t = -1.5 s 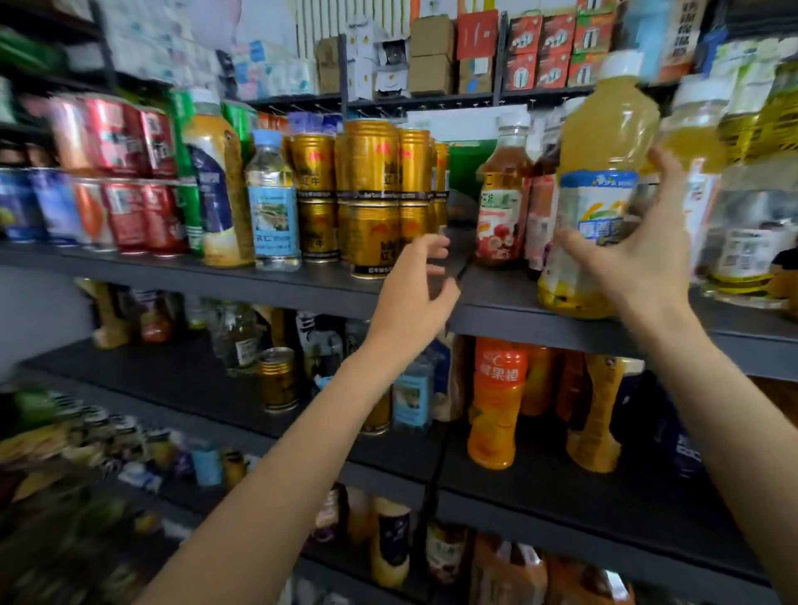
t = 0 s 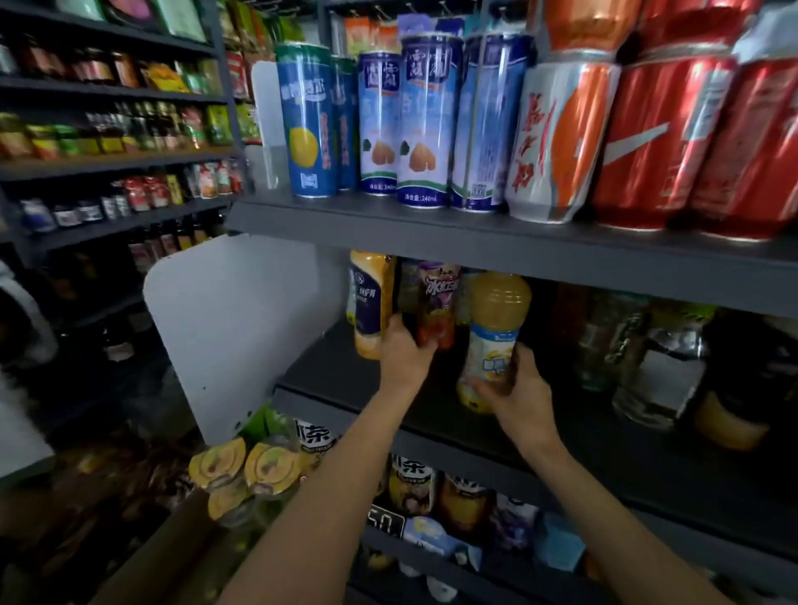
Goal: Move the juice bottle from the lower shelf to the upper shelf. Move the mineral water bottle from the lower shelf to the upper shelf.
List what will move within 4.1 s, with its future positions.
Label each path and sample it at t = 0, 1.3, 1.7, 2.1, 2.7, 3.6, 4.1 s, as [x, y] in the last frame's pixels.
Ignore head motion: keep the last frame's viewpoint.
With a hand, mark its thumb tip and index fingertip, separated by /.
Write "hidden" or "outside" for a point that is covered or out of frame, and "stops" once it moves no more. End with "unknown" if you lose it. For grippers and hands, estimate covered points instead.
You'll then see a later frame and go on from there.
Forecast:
yellow juice bottle with blue label: [493, 343] [457, 294] [466, 286] [466, 286] hidden hidden hidden
iced tea bottle with purple label: [438, 303] [342, 316] [357, 319] outside hidden hidden hidden
left hand: [436, 334]/[408, 315] [358, 364]/[345, 329] [377, 374]/[360, 341] outside/[778, 508] unknown
right hand: [470, 378]/[501, 340] [403, 335]/[430, 316] [454, 389]/[463, 369] outside unknown

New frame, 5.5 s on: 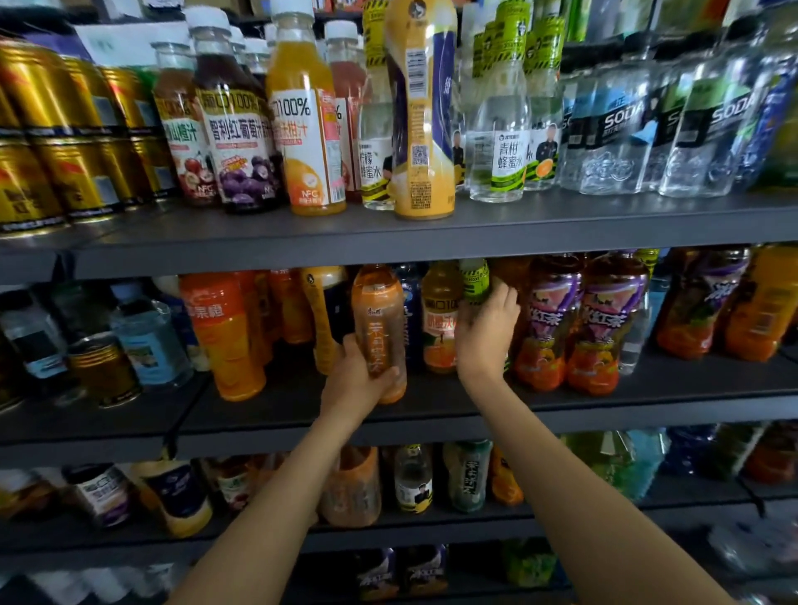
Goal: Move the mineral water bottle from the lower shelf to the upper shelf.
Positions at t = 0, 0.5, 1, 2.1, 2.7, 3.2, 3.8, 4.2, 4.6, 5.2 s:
iced tea bottle with purple label: [605, 324] [605, 324] [605, 324] [605, 324] [605, 324] [606, 318] [613, 321] [614, 322] [620, 326] [701, 317]
iced tea bottle with purple label: [546, 322] [546, 322] [546, 322] [546, 322] [546, 322] [544, 315] [478, 322] [480, 322] [485, 319] [490, 335]
clear honey water bottle with green neck: [475, 312] [554, 272] [586, 111] [559, 114] [558, 124] stops
left hand: [399, 364]/[366, 337] [397, 305]/[391, 269] [504, 181]/[511, 139] [522, 166]/[505, 158] [524, 394]/[530, 355] [562, 353]/[518, 324] [507, 358]/[452, 324] [503, 356]/[455, 325] [511, 354]/[460, 322] [599, 335]/[549, 302]
right hand: [471, 309]/[490, 280] [564, 188]/[572, 167] [568, 48]/outside [586, 173]/[570, 151] [633, 366]/[646, 340] [582, 355]/[619, 323] [587, 357]/[625, 324] [586, 359]/[621, 331] [596, 367]/[626, 335] [674, 345]/[718, 320]

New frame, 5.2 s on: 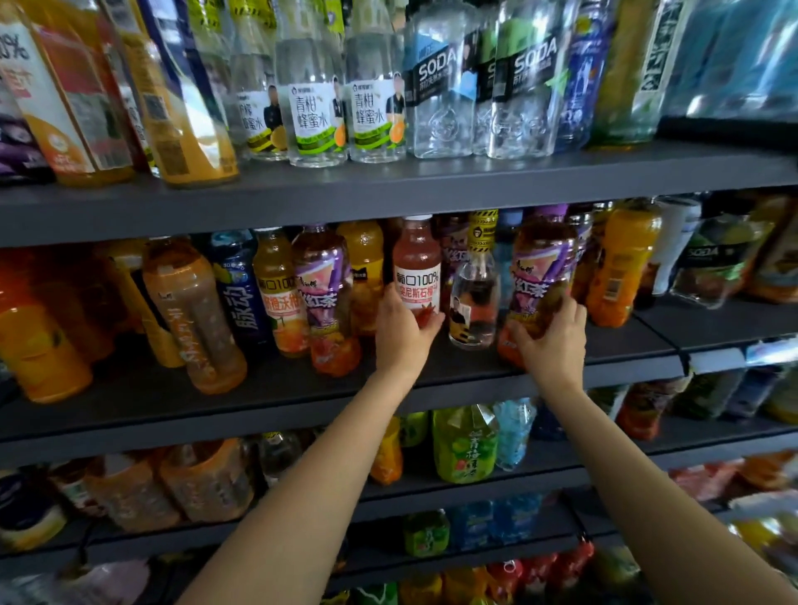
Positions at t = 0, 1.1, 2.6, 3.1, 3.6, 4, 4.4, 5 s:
iced tea bottle with purple label: [539, 287] [510, 295] stops
red pomegranate juice bottle: [416, 272] outside outside [97, 69] [116, 70] [119, 68] [123, 83] [123, 83]
yellow and navy milk tea bottle: [168, 81] [168, 81] [168, 81] [152, 32] [148, 33] [182, 40] [34, 28] outside
left hand: [442, 310]/[396, 278] [80, 291]/[15, 223] outside [121, 154]/[68, 87] [143, 144]/[82, 88] [110, 164]/[105, 114] outside outside
right hand: [513, 317]/[557, 289] [155, 230]/[107, 201] [55, 108]/[53, 97] [142, 130]/outside [130, 127]/outside [149, 137]/[204, 96] outside/[69, 110] outside

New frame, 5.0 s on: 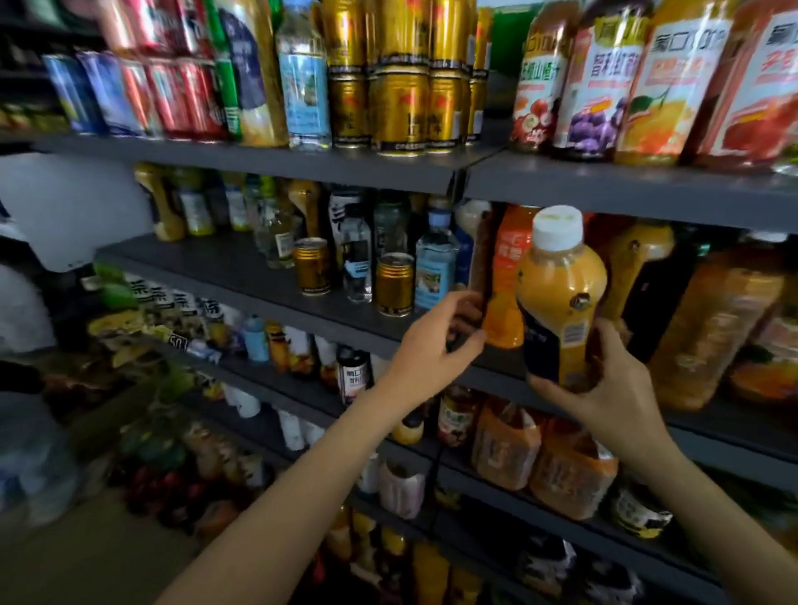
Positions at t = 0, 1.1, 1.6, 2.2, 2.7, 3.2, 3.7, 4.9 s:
yellow and navy milk tea bottle: [559, 306] [476, 272] [455, 275] stops
soda water bottle with black and blue label: [357, 253] [357, 254] [328, 261] [785, 29] outside outside outside hidden
left hand: [486, 327]/[486, 293] [369, 272]/[352, 250] [330, 297]/[330, 248] outside/[745, 33] outside outside outside [315, 270]/[302, 235]
right hand: [526, 382]/[561, 318] [437, 306]/[486, 295] [393, 289]/[424, 277] [691, 195]/outside outside outside outside [369, 302]/[394, 269]

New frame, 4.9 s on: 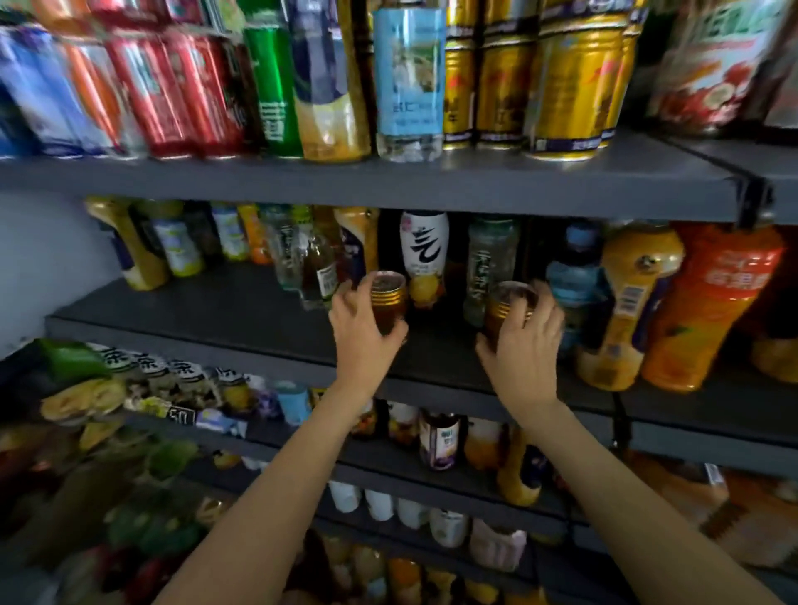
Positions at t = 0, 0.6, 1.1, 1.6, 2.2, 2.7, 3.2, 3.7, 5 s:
gold Red Bull can: [385, 303] [386, 309] [386, 325] [329, 239] [403, 75] [421, 103] [428, 99] [428, 99] hidden
gold Red Bull can: [510, 314] [485, 257] [484, 101] [488, 102] [488, 102] [488, 102] [488, 102] [488, 102] hidden
mineral water bottle with blue label and cap: [409, 69] [409, 69] [409, 69] [411, 48] outside outside outside outside hidden
left hand: [402, 318]/[374, 273] [402, 315]/[367, 270] [403, 331]/[369, 291] [359, 247]/[303, 172] [446, 48]/[375, 10] [446, 83]/[371, 19] [677, 160]/[707, 138] [576, 328]/[534, 294] unknown
right hand: [481, 350]/[512, 304] [456, 290]/[513, 243] [462, 75]/[508, 5] [376, 38]/[449, 1] outside outside outside outside unknown

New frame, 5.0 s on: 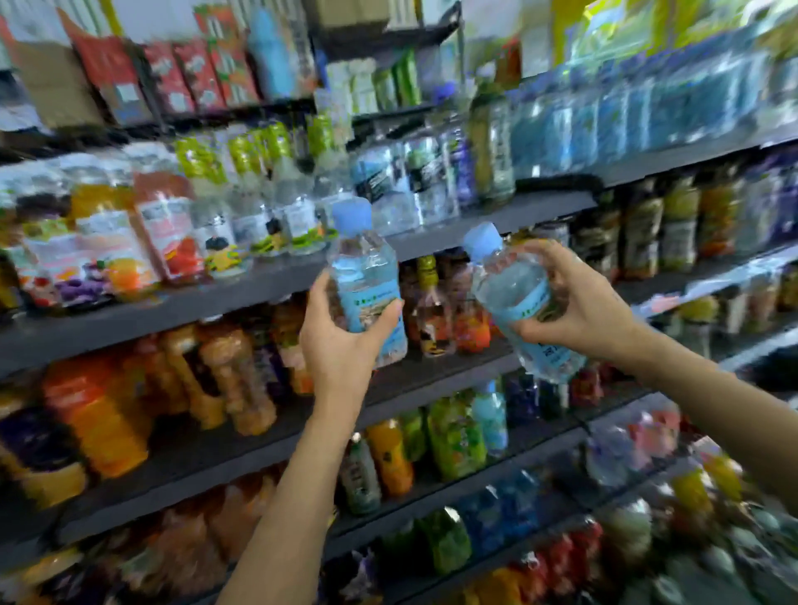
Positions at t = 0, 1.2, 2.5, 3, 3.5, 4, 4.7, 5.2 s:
mineral water bottle with blue label and cap: [524, 303] [625, 109] [598, 117] [598, 117] [598, 117] [598, 117] hidden hidden
mineral water bottle with blue label and cap: [365, 284] [579, 119] [576, 120] [576, 120] [576, 120] [576, 120] hidden hidden
soda water bottle with black and green label: hidden [636, 229] [622, 262] [480, 144] [442, 169] [436, 170] stops
left hand: [400, 302]/[349, 269] [598, 132]/[555, 135] [560, 241]/[553, 224] [420, 222]/[398, 192] [415, 235]/[404, 219] [419, 237]/[404, 223] [422, 347]/[399, 330] [452, 328]/[416, 318]
right hand: [502, 326]/[508, 250] [611, 116]/[623, 89] [603, 273]/[595, 228] [475, 150]/[471, 76] [445, 180]/[442, 126] [439, 215]/[448, 143] [466, 324]/[481, 297] [485, 343]/[487, 334]

